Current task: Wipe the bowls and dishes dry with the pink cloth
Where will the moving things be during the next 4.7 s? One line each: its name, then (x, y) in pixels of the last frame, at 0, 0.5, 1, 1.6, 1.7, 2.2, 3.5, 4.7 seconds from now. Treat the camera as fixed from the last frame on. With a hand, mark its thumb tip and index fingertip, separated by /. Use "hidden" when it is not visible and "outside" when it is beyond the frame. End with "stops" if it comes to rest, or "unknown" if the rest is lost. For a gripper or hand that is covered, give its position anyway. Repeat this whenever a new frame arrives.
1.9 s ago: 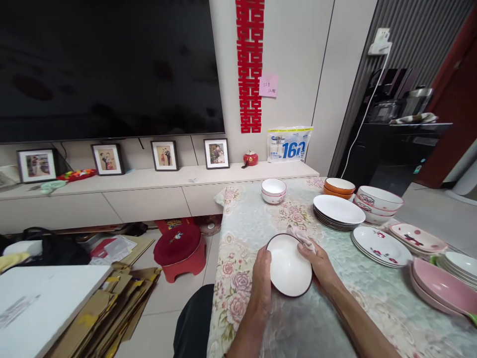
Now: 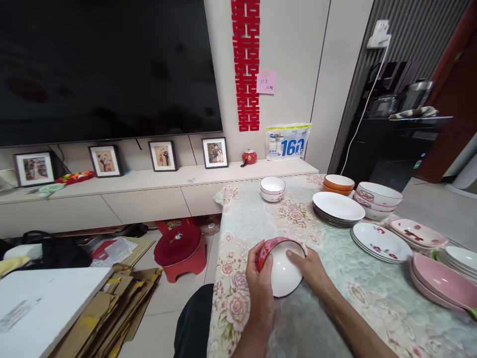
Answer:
red bowl with white interior: (282, 266) (288, 268) (275, 260) (282, 267) (278, 264) (274, 260) (272, 258) (276, 257)
pink cloth: (304, 248) (300, 237) hidden hidden hidden (295, 284) hidden hidden
left hand: (269, 253)/(263, 242) (282, 259)/(275, 243) (259, 249)/(254, 241) (267, 252)/(263, 245) (260, 251)/(257, 244) (256, 250)/(253, 243) (257, 249)/(253, 243) (263, 248)/(258, 242)
right hand: (286, 250)/(282, 244) (295, 248)/(291, 238) (280, 261)/(274, 257) (286, 255)/(283, 251) (282, 259)/(279, 258) (278, 259)/(283, 269) (291, 247)/(288, 247) (289, 250)/(286, 254)

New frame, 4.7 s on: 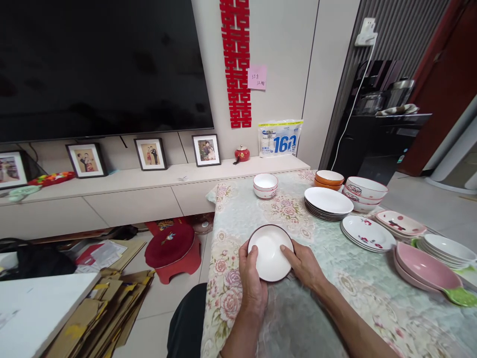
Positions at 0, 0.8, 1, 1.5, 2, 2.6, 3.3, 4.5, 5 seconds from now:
red bowl with white interior: (270, 253) (281, 240) (283, 238) (283, 235) (278, 236) (282, 232) (286, 223) (325, 165) (324, 171)
pink cloth: hidden (294, 270) (295, 269) (291, 267) (292, 267) (290, 262) (288, 258) (288, 248) (289, 247)
left hand: (256, 245)/(251, 239) (261, 246)/(264, 240) (268, 248)/(269, 243) (271, 245)/(263, 235) (269, 244)/(262, 237) (269, 232)/(271, 235) (264, 234)/(271, 236) (281, 242)/(278, 243) unknown
right hand: (282, 245)/(279, 249) (289, 241)/(290, 248) (290, 239)/(293, 249) (291, 239)/(286, 241) (289, 236)/(286, 247) (301, 235)/(298, 228) (291, 239)/(288, 242) (326, 169)/(326, 173) (324, 172)/(327, 176)

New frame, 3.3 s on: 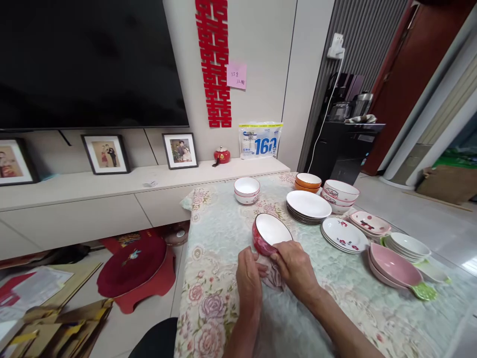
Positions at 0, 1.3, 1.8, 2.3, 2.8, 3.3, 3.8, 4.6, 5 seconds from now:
red bowl with white interior: (271, 235) (305, 169) (304, 174) (305, 173) (309, 176) stops
pink cloth: (273, 273) (273, 260) (273, 259) (273, 257) (273, 261) (272, 260) (272, 268) (268, 267) (275, 243)
white patterned bowl with pink rim: (247, 187) (247, 187) (247, 187) (247, 187) (245, 186) (246, 187) (246, 208) (244, 234) (247, 236)
left hand: (247, 248)/(254, 249) (264, 254)/(262, 254) unknown
right hand: (276, 251)/(273, 255) (306, 173)/(306, 176) (304, 175)/(307, 179) (304, 176)/(304, 179) (247, 198)/(247, 198) (251, 193)/(248, 194) (253, 217)/(249, 220) (270, 266)/(263, 257) (278, 238)/(275, 235)

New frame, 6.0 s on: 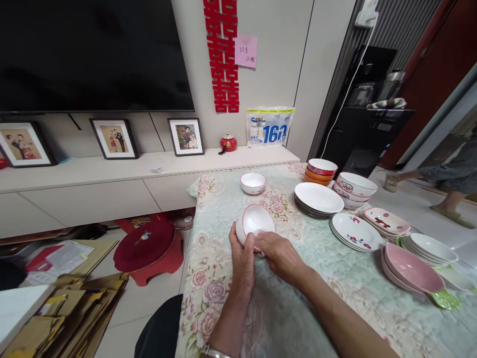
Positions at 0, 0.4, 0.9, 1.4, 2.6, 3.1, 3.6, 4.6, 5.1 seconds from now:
pink cloth: (259, 251) (259, 248) (256, 255) (255, 257) (256, 256) (256, 256) (266, 264) (271, 254) (292, 246)
white patterned bowl with pink rim: (256, 225) (255, 231) (256, 230) (254, 230) (254, 230) (255, 230) (263, 233) (269, 239) (271, 249)
left hand: (250, 233)/(236, 223) (247, 231)/(240, 224) (246, 231)/(239, 225) (245, 232)/(238, 225) (246, 232)/(238, 223) (245, 234)/(239, 224) (250, 234)/(249, 225) (263, 239)/(253, 224) (264, 245)/(259, 227)
right hand: (264, 250)/(252, 250) (265, 246)/(253, 246) (261, 256)/(245, 251) (257, 261)/(245, 256) (257, 259)/(246, 256) (256, 257)/(248, 258) (267, 261)/(252, 263) (275, 242)/(269, 244) (289, 216)/(280, 229)

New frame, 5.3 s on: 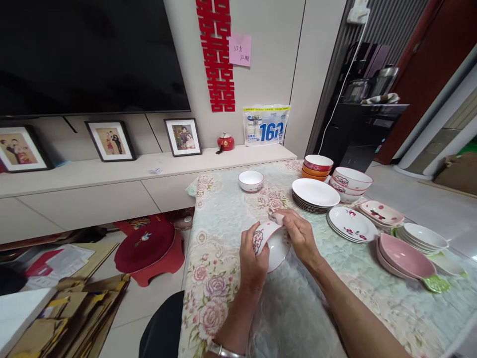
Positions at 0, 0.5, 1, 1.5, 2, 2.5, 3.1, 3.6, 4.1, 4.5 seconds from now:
pink cloth: (277, 217) (268, 224) (282, 251) (267, 232) (279, 249) (275, 224) (274, 257) (279, 223) (282, 255) (274, 219)
white patterned bowl with pink rim: (270, 244) (272, 246) (264, 241) (266, 243) (263, 240) (267, 238) (259, 239) (267, 238) (257, 232) (260, 231)
left hand: (264, 244)/(260, 223) (272, 251)/(266, 226) (248, 235)/(244, 225) (274, 245)/(260, 217) (251, 234)/(243, 223) (270, 245)/(255, 215) (245, 231)/(244, 225) (265, 245)/(256, 220) (244, 229)/(244, 221) (245, 228)/(245, 222)
right hand: (285, 218)/(274, 221) (272, 220)/(271, 230) (266, 229)/(265, 226) (275, 234)/(264, 224) (267, 230)/(265, 225) (281, 232)/(270, 219) (264, 235)/(262, 229) (282, 231)/(271, 218) (268, 227)/(266, 229) (278, 226)/(272, 215)

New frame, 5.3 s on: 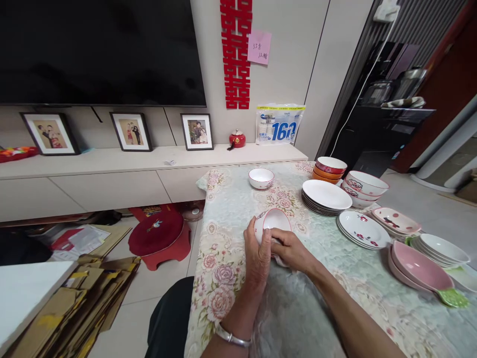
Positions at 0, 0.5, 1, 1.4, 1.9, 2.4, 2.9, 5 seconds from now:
pink cloth: (278, 255) (265, 239) (265, 240) (270, 244) (272, 245) (271, 246) (267, 246) (289, 257)
white patterned bowl with pink rim: (272, 227) (263, 224) (264, 223) (265, 221) (266, 222) (265, 222) (264, 221) (273, 232)
left hand: (266, 229)/(256, 217) (257, 223)/(250, 217) (256, 222)/(253, 218) (261, 226)/(252, 218) (265, 226)/(251, 216) (264, 226)/(250, 215) (260, 224)/(251, 216) (256, 227)/(257, 221)
right hand: (268, 243)/(265, 248) (269, 246)/(260, 244) (272, 244)/(259, 242) (267, 246)/(257, 243) (266, 244)/(258, 242) (268, 244)/(261, 245) (270, 245)/(260, 246) (279, 225)/(275, 216)

